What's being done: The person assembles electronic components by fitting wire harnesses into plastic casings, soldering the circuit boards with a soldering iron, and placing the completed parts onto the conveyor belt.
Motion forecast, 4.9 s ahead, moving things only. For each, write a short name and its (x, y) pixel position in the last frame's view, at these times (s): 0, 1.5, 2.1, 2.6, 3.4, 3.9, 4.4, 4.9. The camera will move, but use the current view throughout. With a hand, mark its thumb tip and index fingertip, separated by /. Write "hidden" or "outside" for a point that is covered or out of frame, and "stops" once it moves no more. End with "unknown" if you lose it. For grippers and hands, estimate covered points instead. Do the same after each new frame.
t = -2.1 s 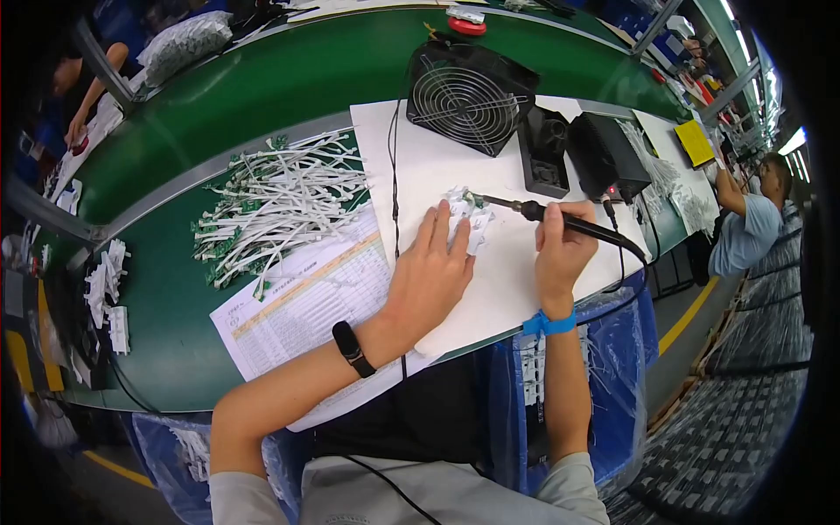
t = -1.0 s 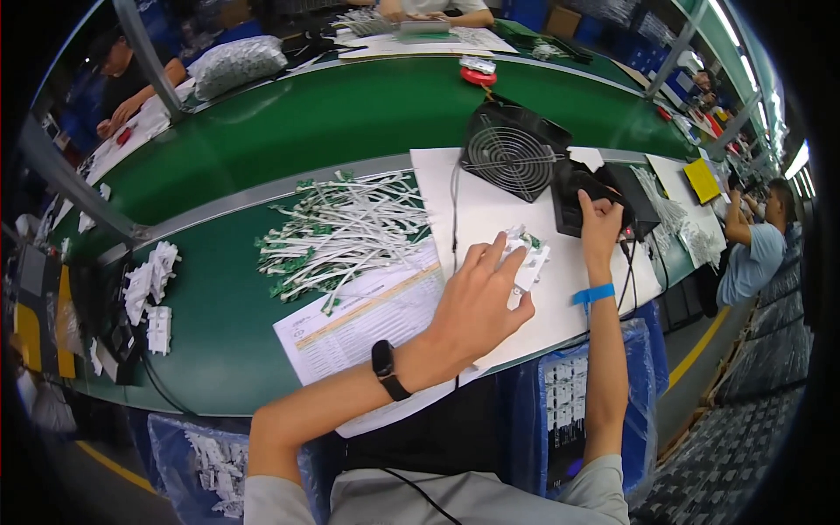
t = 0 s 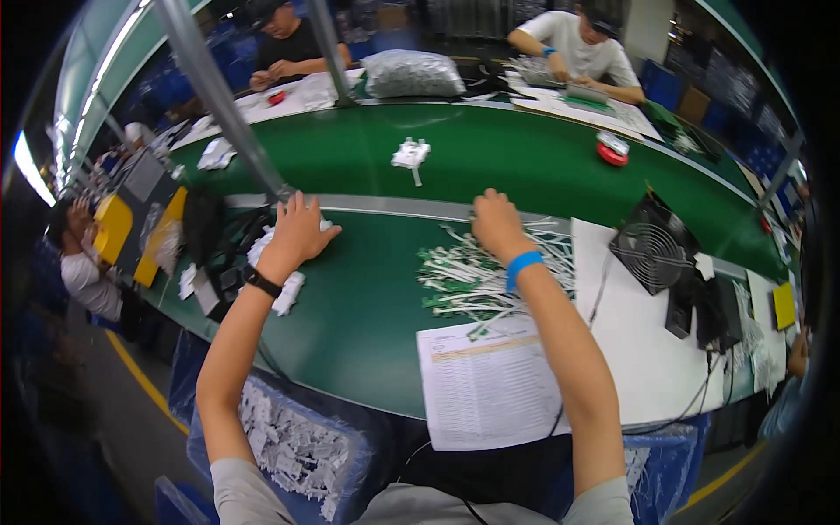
black soldering iron: (700, 297) (700, 297) (700, 297) (700, 297) (700, 297) (717, 323) (692, 356) (674, 367)
white plastic casing: (302, 228) (430, 331) (475, 352) (535, 312) (606, 349) (620, 348) stops
white wire harness with green circuit board: (483, 234) (466, 362) (517, 396) (574, 353) (575, 357) hidden hidden hidden
left hand: (335, 230)/(311, 198) (424, 350)/(435, 288) (466, 374)/(485, 311) (555, 308)/(548, 303) (620, 347)/(614, 344) (625, 348)/(625, 326) (611, 367)/(629, 354) (607, 359)/(625, 351)
right hand: (476, 222)/(479, 210) (449, 323)/(458, 324) (492, 337)/(493, 334) (585, 305)/(568, 297) (689, 313)/(684, 315) (718, 321)/(720, 319) (692, 348)/(694, 349) (671, 360)/(677, 358)

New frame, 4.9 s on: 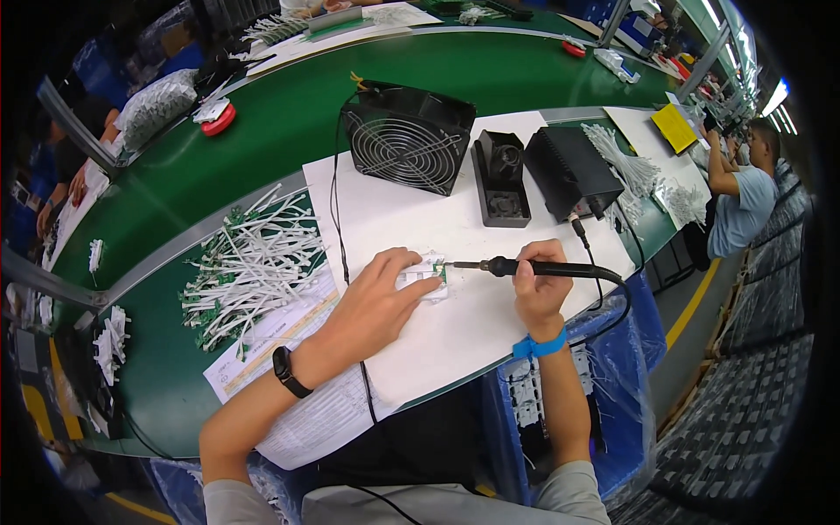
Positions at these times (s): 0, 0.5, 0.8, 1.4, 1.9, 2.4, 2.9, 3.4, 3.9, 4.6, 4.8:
black soldering iron: (525, 268) (522, 271) (522, 273) (549, 256) (523, 281) (516, 282) (517, 280) (522, 278) (527, 241) (498, 262) (495, 262)
left hand: (415, 302)/(435, 282) (416, 302)/(436, 282) (415, 301)/(435, 282) (411, 301)/(433, 274) (401, 297)/(432, 272) (399, 297)/(431, 272) (400, 297)/(430, 272) (402, 297)/(431, 271) (428, 299)/(418, 268) (437, 303)/(427, 271) (438, 302)/(428, 270)
right hand: (514, 262)/(521, 256) (511, 266)/(520, 258) (512, 268)/(520, 261) (551, 246)/(552, 247) (508, 277)/(516, 270) (498, 280)/(506, 272) (500, 278)/(508, 272) (510, 271)/(517, 267) (514, 245)/(521, 227) (483, 250)/(491, 254) (483, 250)/(489, 252)

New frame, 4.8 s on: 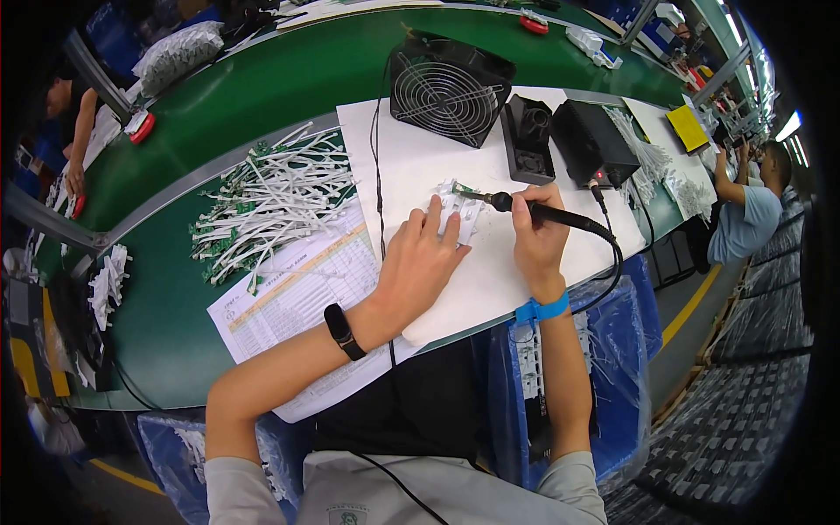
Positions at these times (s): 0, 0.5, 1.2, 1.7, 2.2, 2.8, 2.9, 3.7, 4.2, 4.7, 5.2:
black soldering iron: (525, 207) (526, 206) (546, 210) (546, 214) (556, 216) (571, 122) (562, 125) stops
white plastic casing: (455, 211) (450, 211) (450, 208) (441, 206) (442, 200) (423, 168) (416, 169) (269, 239) (184, 133) hidden hidden
left hand: (461, 249)/(455, 216) (463, 248)/(455, 216) (458, 248)/(454, 215) (456, 248)/(453, 215) (458, 248)/(454, 214) (462, 251)/(456, 216) (463, 251)/(457, 216) (474, 253)/(467, 216) (252, 107)/(218, 87) (508, 403)/(521, 396) (545, 412)/(550, 410)
right hand: (512, 197)/(518, 201) (513, 195)/(518, 200) (542, 199)/(543, 204) (536, 200)/(543, 208) (553, 203)/(557, 210) (560, 114)/(562, 120) (544, 116)/(552, 121) (555, 155)/(556, 157) (530, 279)/(528, 278) (350, 470)/outside (285, 491)/(282, 491)

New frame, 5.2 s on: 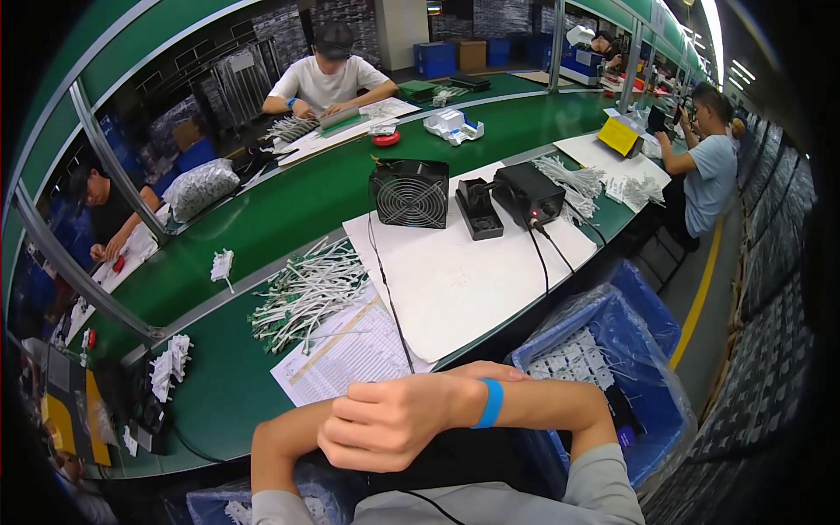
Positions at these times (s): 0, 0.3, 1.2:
left hand: (537, 382)/(547, 386) (543, 384)/(551, 391) (516, 398)/(527, 397)
right hand: (342, 439)/(341, 429) (345, 455)/(350, 448) (352, 459)/(356, 451)

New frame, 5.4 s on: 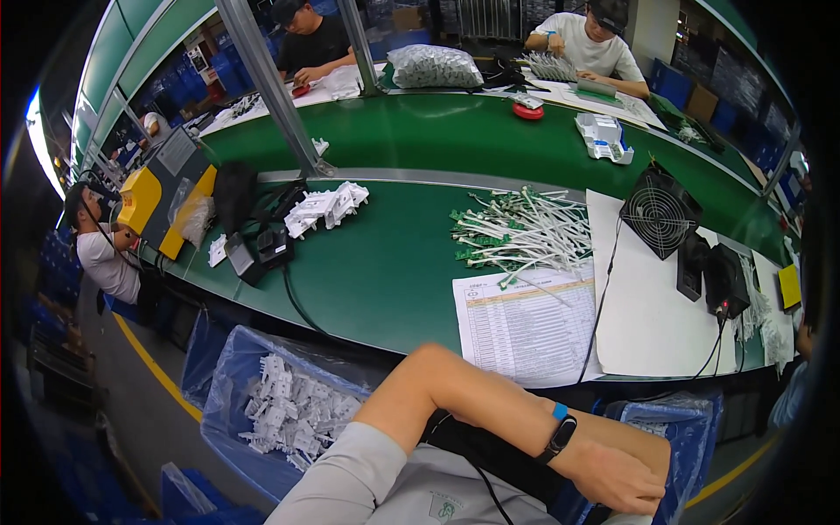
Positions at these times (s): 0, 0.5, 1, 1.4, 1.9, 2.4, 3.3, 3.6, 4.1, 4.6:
white plastic casing: (310, 210) (310, 210) (310, 210) (325, 200) (313, 191) (439, 218) (522, 226) (544, 243) (561, 273) (586, 287)
white wire harness with green circuit board: hidden hidden hidden (530, 273) (523, 268) (513, 271) (552, 242) (550, 254) (554, 271) (596, 356)
left hand: (623, 501)/(641, 496) (627, 492)/(642, 487) (492, 287)/(501, 258) (332, 220)/(318, 187) (316, 195)/(307, 183) (439, 195)/(452, 208) (495, 188)/(511, 210) (500, 213)/(516, 227) (524, 267)/(529, 260) (533, 245)/(565, 253)

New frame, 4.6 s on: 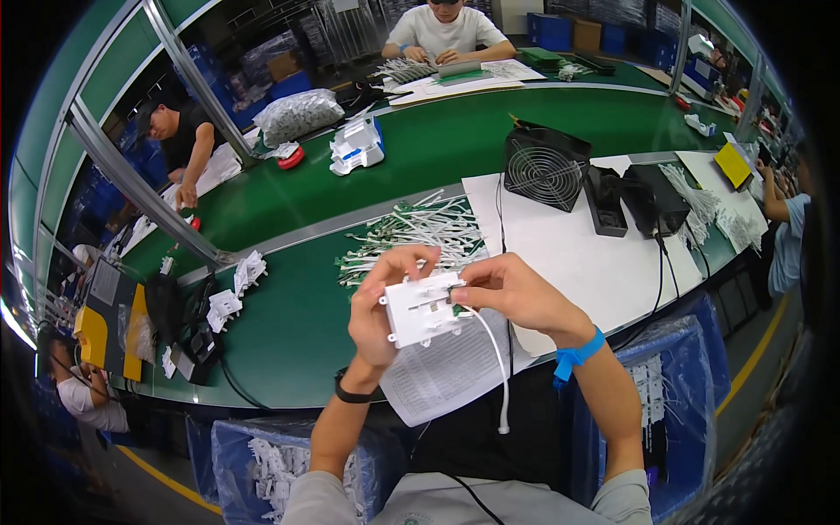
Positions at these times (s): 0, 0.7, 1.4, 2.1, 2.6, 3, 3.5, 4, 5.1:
black soldering iron: (630, 188) (630, 188) (630, 188) (633, 193) (647, 248) (619, 253) (613, 253) (614, 251) hidden
white plastic casing: (424, 308) (489, 259) (534, 243) (559, 266) (559, 251) stops
white wire harness with green circuit board: (499, 354) (505, 264) (511, 271) hidden hidden hidden hidden hidden hidden
left hand: (372, 282)/(418, 270) (490, 260)/(482, 256) (529, 237)/(527, 233) (556, 268)/(551, 252) (550, 271)/(555, 248) (542, 281)/(557, 263) stops
right hand: (450, 295)/(453, 305) (518, 260)/(508, 266) (584, 233)/(578, 237) (615, 181)/(619, 185) (646, 233)/(642, 236) (611, 241)/(616, 245) (601, 243)/(607, 246) (604, 241)/(609, 245) unknown

